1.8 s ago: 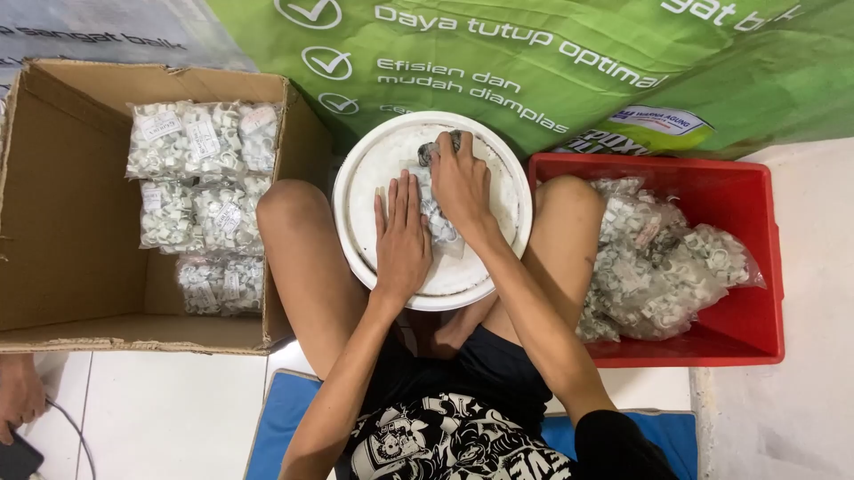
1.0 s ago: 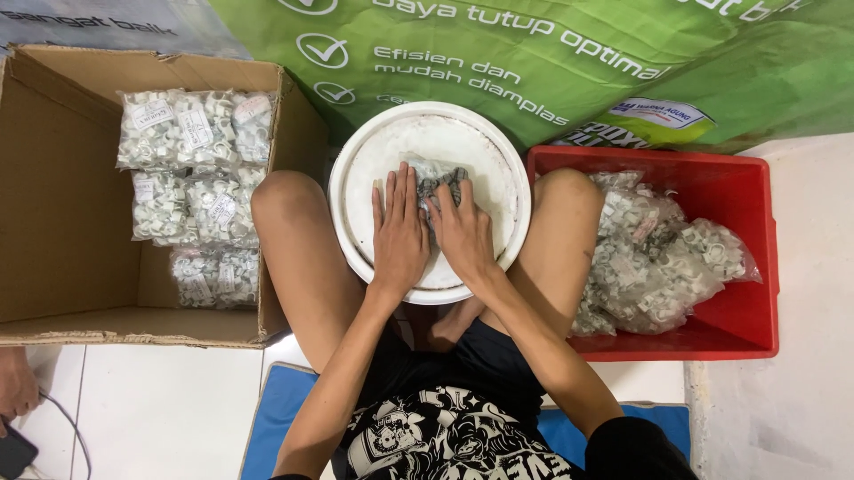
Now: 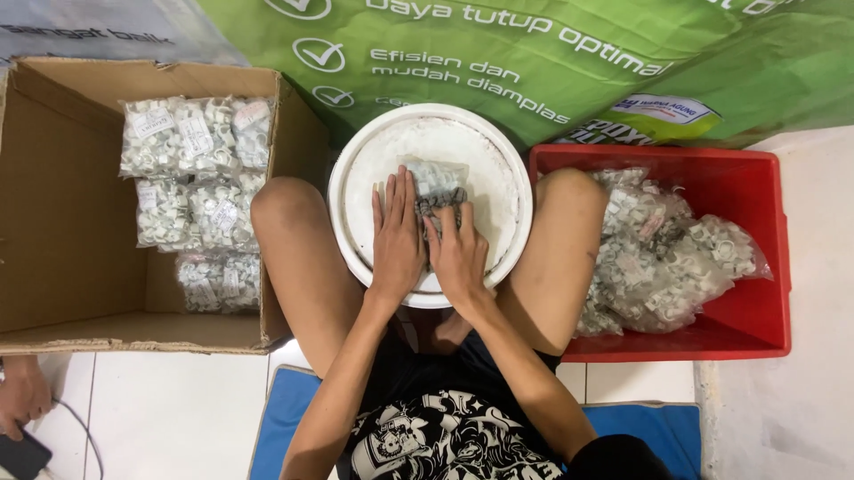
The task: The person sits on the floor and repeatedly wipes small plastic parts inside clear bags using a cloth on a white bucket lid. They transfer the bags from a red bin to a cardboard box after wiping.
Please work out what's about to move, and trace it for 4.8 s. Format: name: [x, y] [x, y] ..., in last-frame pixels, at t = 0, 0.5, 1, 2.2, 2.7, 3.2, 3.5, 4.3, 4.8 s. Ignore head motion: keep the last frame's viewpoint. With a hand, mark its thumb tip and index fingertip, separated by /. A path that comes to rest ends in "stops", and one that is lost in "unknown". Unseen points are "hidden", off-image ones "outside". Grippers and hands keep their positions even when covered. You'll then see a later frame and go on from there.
gray checked cloth: [442, 203] [441, 168] [439, 137] [443, 196] [444, 249] [469, 189] [480, 205] [455, 253] [459, 194]
clear bag of white clips, pinkish label: [436, 189] [428, 207] [437, 209] [434, 191] [437, 202] [433, 203] [429, 204] [448, 194] [448, 172]
left hand: [416, 215]/[412, 171] [417, 213]/[412, 173] [419, 214]/[414, 173] [418, 213]/[413, 172] [420, 211]/[413, 172] [442, 260]/[433, 228] [457, 260]/[423, 227] [422, 211]/[432, 171] [435, 206]/[426, 162]
right hand: [424, 217]/[436, 217] [423, 176]/[437, 177] [428, 135]/[442, 140] [426, 213]/[439, 209] [437, 264]/[443, 258] [474, 178]/[456, 148] [470, 193]/[457, 177] [456, 262]/[443, 240] [444, 223]/[445, 190]

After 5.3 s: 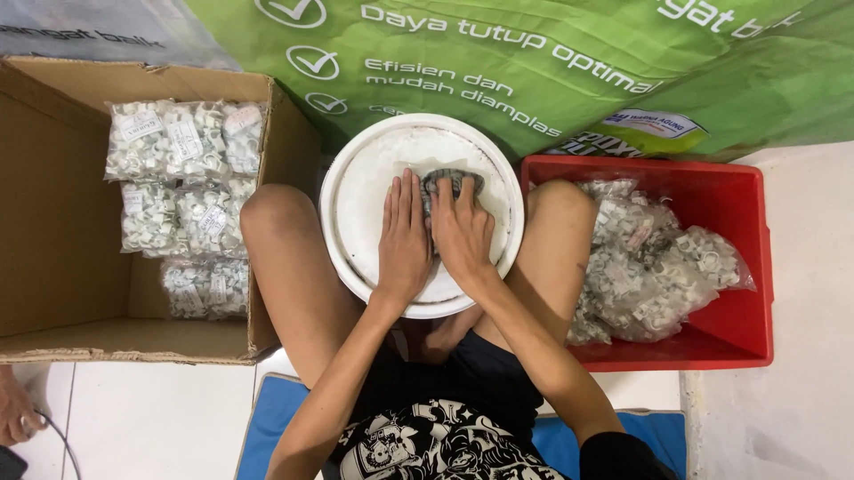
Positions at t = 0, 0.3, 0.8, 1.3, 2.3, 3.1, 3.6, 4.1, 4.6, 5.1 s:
gray checked cloth: [452, 185] [446, 158] [441, 149] [445, 169] [458, 236] [494, 220] [486, 220] [474, 235] stops
clear bag of white clips, pinkish label: [432, 220] [433, 224] [434, 221] [429, 215] [439, 204] [433, 190] [437, 193] [436, 203] [436, 199] [394, 207]
left hand: [425, 217]/[417, 177] [428, 219]/[418, 179] [429, 216]/[415, 177] [426, 219]/[414, 178] [424, 219]/[416, 176] [471, 193]/[451, 192] [448, 189]/[440, 183] [421, 192]/[415, 204] [420, 194]/[404, 171] [384, 202]/[365, 163]
right hand: [434, 190]/[444, 189] [431, 160]/[439, 157] [427, 152]/[436, 148] [427, 180]/[439, 179] [443, 251]/[455, 251] [471, 248]/[478, 210] [469, 247]/[470, 222] [457, 200]/[460, 164] [460, 199]/[469, 173] [437, 210]/[445, 185]

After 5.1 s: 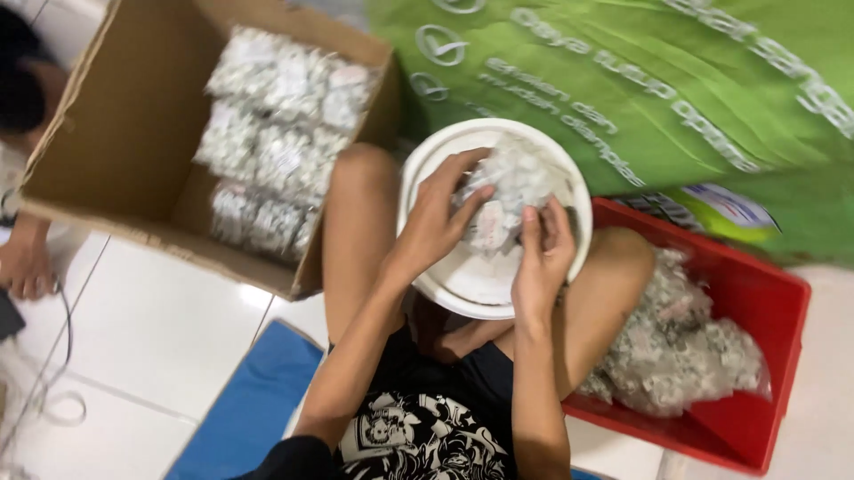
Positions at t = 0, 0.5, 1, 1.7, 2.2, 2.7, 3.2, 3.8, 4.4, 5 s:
clear bag of white clips, pinkish label: [507, 193] [332, 167] [166, 145] [206, 210] [224, 209] [227, 215] [220, 209] [206, 210] stops
left hand: [493, 186]/[490, 146] [325, 167]/[299, 117] [168, 145]/[142, 121] [198, 198]/[192, 190] [216, 216]/[205, 215] [226, 216]/[224, 216] [223, 203]/[216, 206] [202, 142]/[194, 102] [489, 197]/[506, 167] [642, 280]/[659, 266]
right hand: [529, 212]/[542, 192] [381, 189]/[389, 161] [196, 179]/[208, 155] [232, 215]/[242, 210] [230, 212]/[245, 210] [231, 229]/[234, 210] [226, 229]/[239, 214] [236, 171]/[235, 120] [542, 225]/[573, 184] [652, 294]/[690, 273]

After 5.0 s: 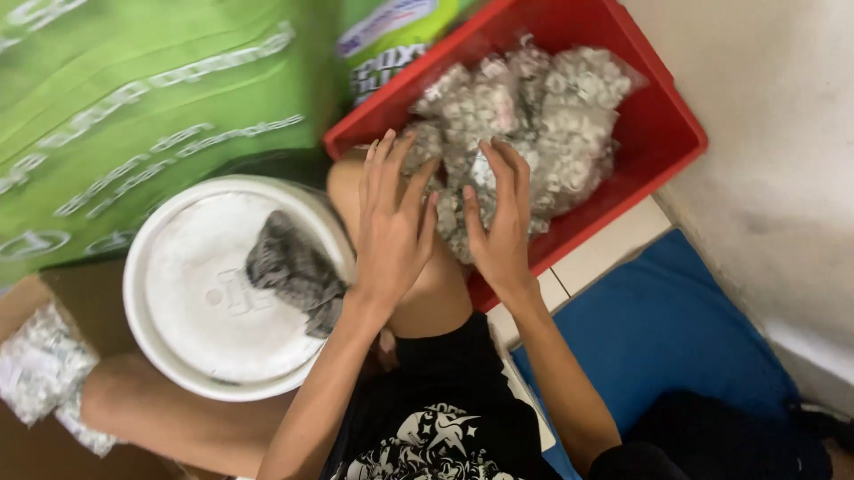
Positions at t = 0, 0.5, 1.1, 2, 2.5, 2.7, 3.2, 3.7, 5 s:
gray checked cloth: [294, 271] [294, 271] [294, 271] [294, 271] [294, 271] [294, 271] [251, 211] [291, 211] [213, 187]
clear bag of white clips, white label: hidden hidden [517, 121] [595, 109] [425, 141] [305, 175] [217, 230] [228, 226] [242, 243]
left hand: [432, 188]/[436, 163] [500, 123]/[514, 104] [498, 148]/[501, 111] [574, 95]/[565, 65] [389, 123]/[355, 102] [270, 166]/[225, 135] [221, 224]/[161, 199] [214, 225]/[193, 195] [224, 227]/[190, 181]
right hand: [470, 184]/[481, 139] [488, 143]/[492, 121] [542, 113]/[534, 108] [650, 117]/[646, 108] [458, 166]/[462, 141] [335, 196]/[345, 169] [244, 234]/[245, 219] [311, 231]/[276, 210] [268, 216]/[197, 168]

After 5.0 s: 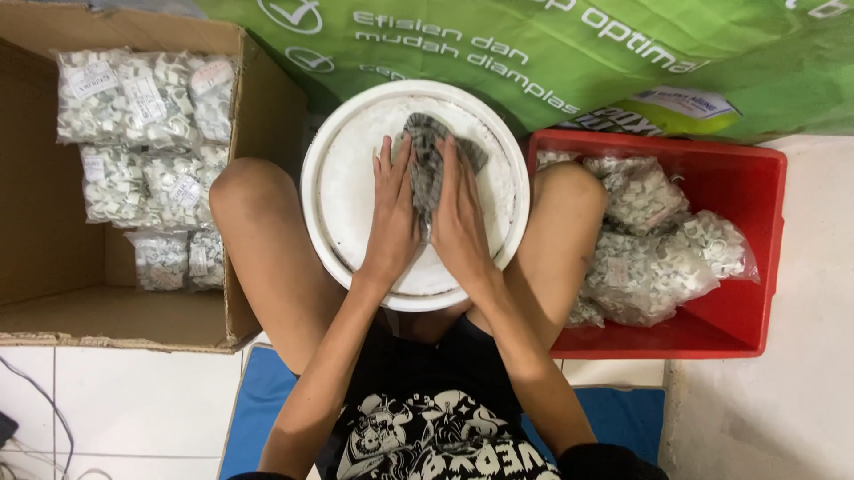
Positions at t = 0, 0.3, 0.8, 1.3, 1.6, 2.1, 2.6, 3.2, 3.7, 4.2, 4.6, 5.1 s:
gray checked cloth: [435, 160] [430, 147] [436, 166] [444, 210] [433, 213] [421, 193] [432, 224] [429, 215] [420, 155] [419, 115] [415, 140] [436, 194]
clear bag of white clips, white label: [424, 220] [428, 217] [433, 193] [438, 168] [433, 173] [436, 165] [431, 186] [431, 183] [420, 204] [429, 208] [424, 216] [433, 175]
left hand: [404, 198]/[417, 146] [408, 190]/[412, 144] [402, 197]/[407, 141] [400, 207]/[403, 140] [415, 208]/[403, 143] [404, 191]/[398, 147] [409, 179]/[408, 144] [415, 185]/[411, 142] [410, 182]/[412, 148] [408, 182]/[408, 145] [410, 182]/[412, 156] [405, 185]/[410, 140]
right hand: [446, 203]/[446, 139] [435, 184]/[424, 122] [451, 218]/[424, 168] [466, 258]/[433, 214] [447, 235]/[442, 176] [406, 217]/[423, 186] [435, 252]/[427, 229] [433, 236]/[429, 200] [430, 172]/[417, 144] [428, 129]/[422, 107] [423, 162]/[418, 134] [435, 224]/[432, 199]

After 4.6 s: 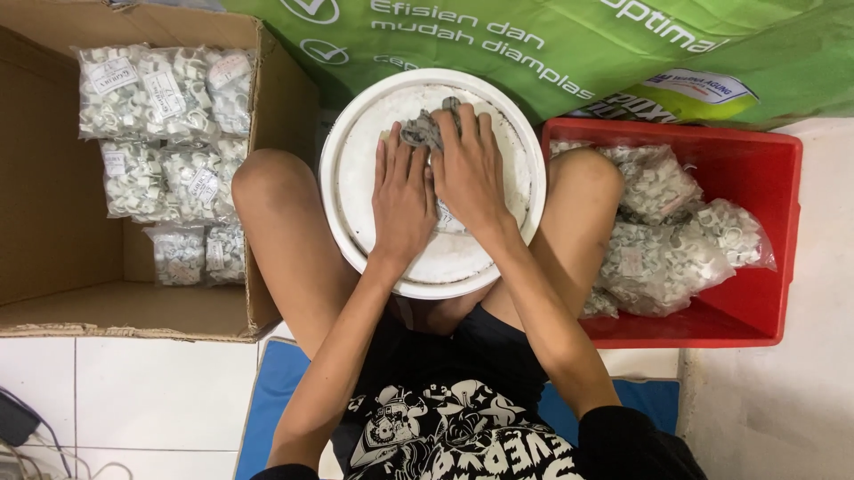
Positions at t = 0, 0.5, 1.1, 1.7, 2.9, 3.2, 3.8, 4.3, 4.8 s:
gray checked cloth: [431, 127] [453, 181] [458, 233] [448, 209] [420, 118] [420, 129] [442, 149] [462, 213] [464, 219]
clear bag of white clips, white label: [440, 203] [450, 161] [455, 177] [452, 173] [443, 200] [442, 206] [439, 203] [451, 175] [451, 176]
right hand: [440, 148]/[435, 120] [453, 210]/[449, 185] [466, 260]/[455, 235] [459, 235]/[454, 194] [440, 131]/[436, 110] [424, 153]/[435, 127] [436, 174]/[448, 168] [445, 234]/[455, 226] [453, 238]/[468, 208]

